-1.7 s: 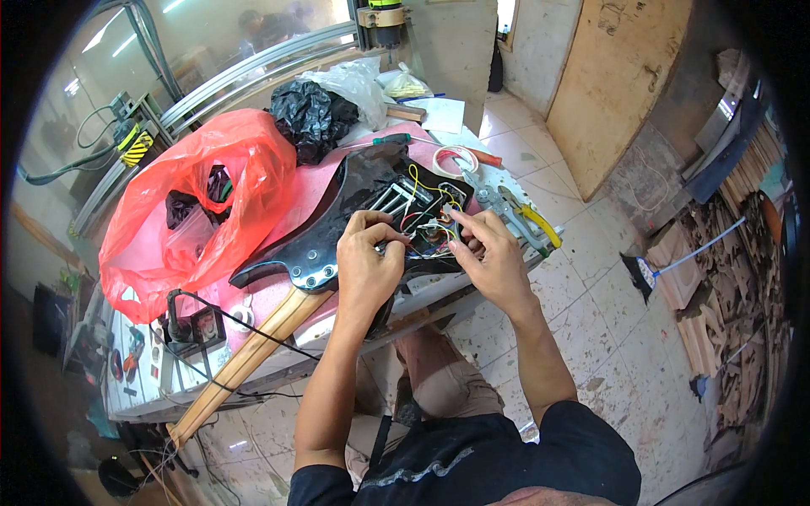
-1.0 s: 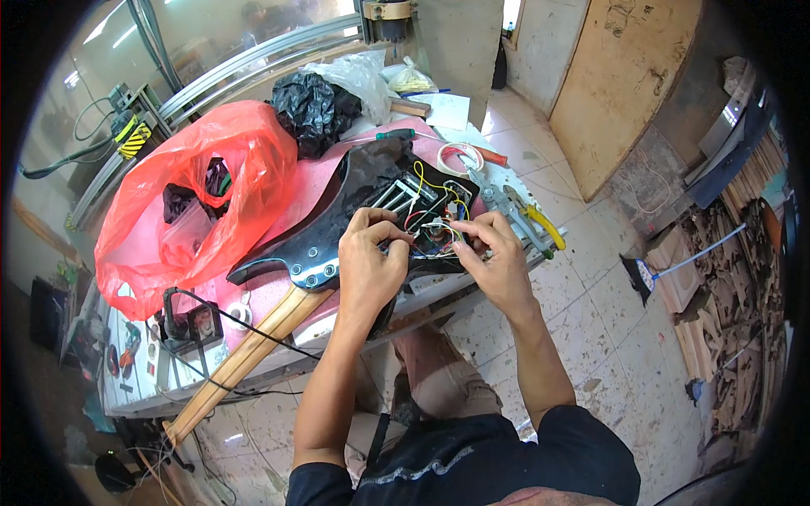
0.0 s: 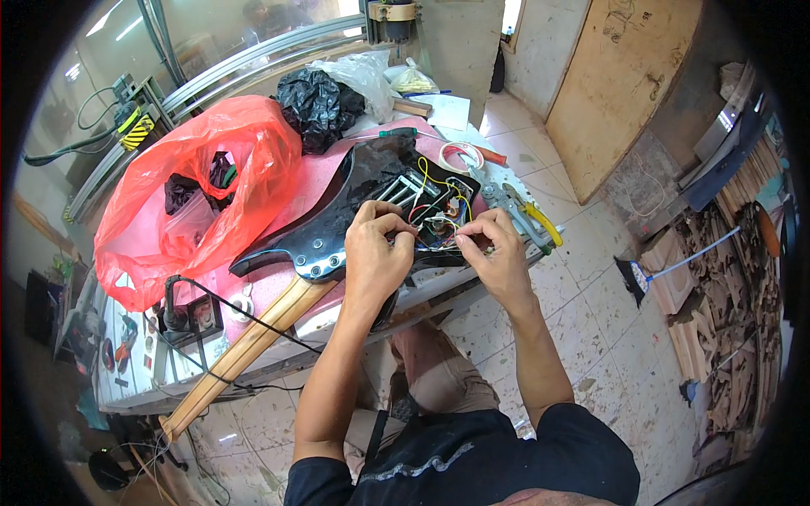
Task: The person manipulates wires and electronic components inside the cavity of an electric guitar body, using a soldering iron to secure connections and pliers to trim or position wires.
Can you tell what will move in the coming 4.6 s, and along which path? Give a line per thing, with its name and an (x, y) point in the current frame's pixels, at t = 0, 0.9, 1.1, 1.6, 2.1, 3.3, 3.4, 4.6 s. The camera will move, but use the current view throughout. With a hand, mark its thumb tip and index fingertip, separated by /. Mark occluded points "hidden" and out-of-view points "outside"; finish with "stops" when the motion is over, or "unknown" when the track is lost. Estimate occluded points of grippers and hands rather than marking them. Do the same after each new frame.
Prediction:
right hand: (460, 239)/(464, 232) (460, 245)/(463, 237) (457, 249)/(462, 240) (455, 256)/(459, 244) (460, 247)/(462, 240) (441, 230)/(448, 228) (442, 230)/(449, 228) (447, 226)/(452, 226)

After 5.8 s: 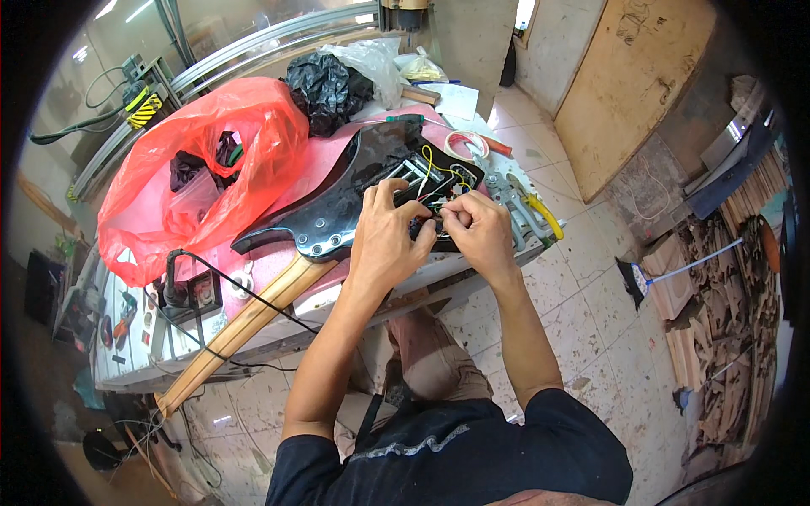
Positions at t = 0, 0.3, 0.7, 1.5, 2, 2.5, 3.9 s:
right hand: (448, 212)/(452, 211) (448, 213)/(453, 211) (451, 214)/(456, 212) (476, 200)/(473, 197) (459, 195)/(461, 191) (461, 194)/(462, 193) (444, 213)/(451, 210)

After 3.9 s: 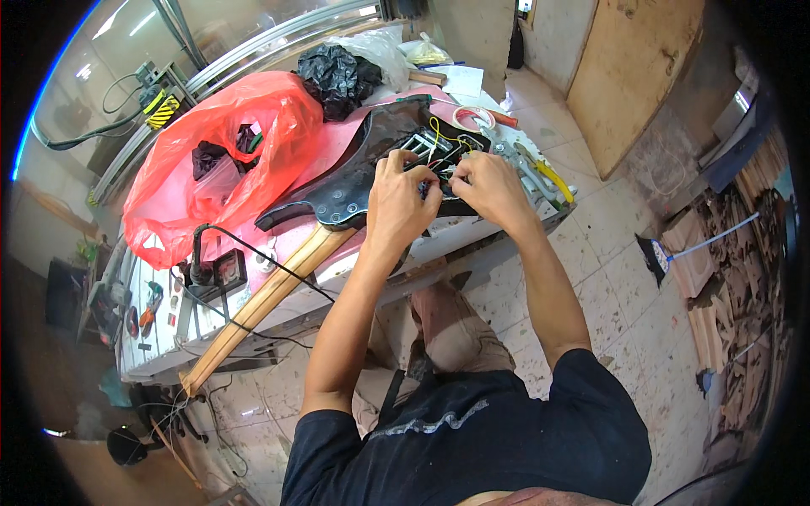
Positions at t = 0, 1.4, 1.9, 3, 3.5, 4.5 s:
yellow-and-green handled cutting pliers: (545, 171) hidden (539, 172) (487, 167) (477, 162) (477, 158)
left hand: (434, 187)/(431, 179) (430, 165)/(427, 156) (428, 158)/(424, 153) stops
right hand: (454, 182)/(461, 180) (516, 199)/(520, 159) (547, 188)/(533, 162) (508, 168)/(491, 145) (497, 161)/(481, 139) (497, 155)/(494, 149)

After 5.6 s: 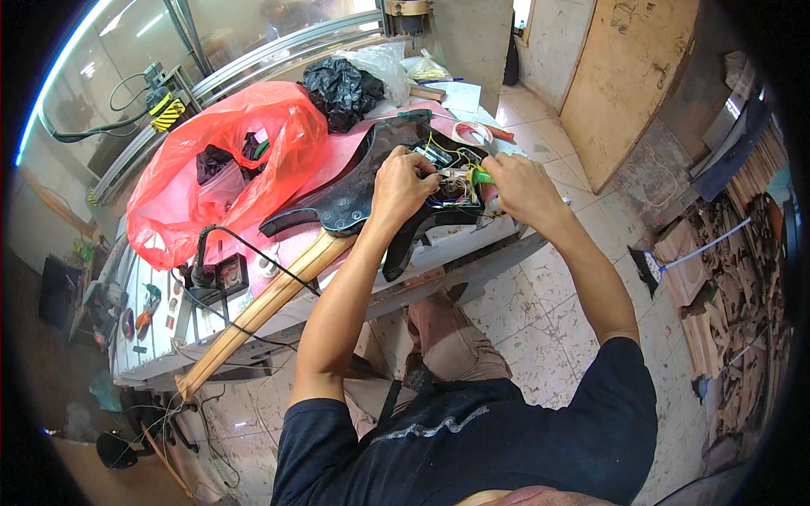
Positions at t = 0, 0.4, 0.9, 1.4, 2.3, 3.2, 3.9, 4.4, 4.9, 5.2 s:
yellow-and-green handled cutting pliers: (478, 176) (478, 173) (477, 175) (474, 174) (474, 168) (476, 168) (476, 171) (477, 172) (539, 150) (528, 168)
left hand: (436, 180)/(429, 173) (436, 180)/(436, 164) (437, 180)/(436, 165) (437, 180)/(433, 167) (430, 163)/(424, 162) (417, 163)/(420, 157) (400, 156)/(408, 147) (401, 156)/(409, 147) (426, 159)/(427, 151) (442, 181)/(436, 174)
right hand: (500, 182)/(494, 169) (501, 180)/(498, 178) (503, 181)/(496, 175) (496, 180)/(490, 174) (490, 161)/(489, 157) (491, 161)/(491, 160) (490, 162)/(493, 162) (491, 169)/(494, 165) (536, 159)/(544, 147) (525, 179)/(539, 167)

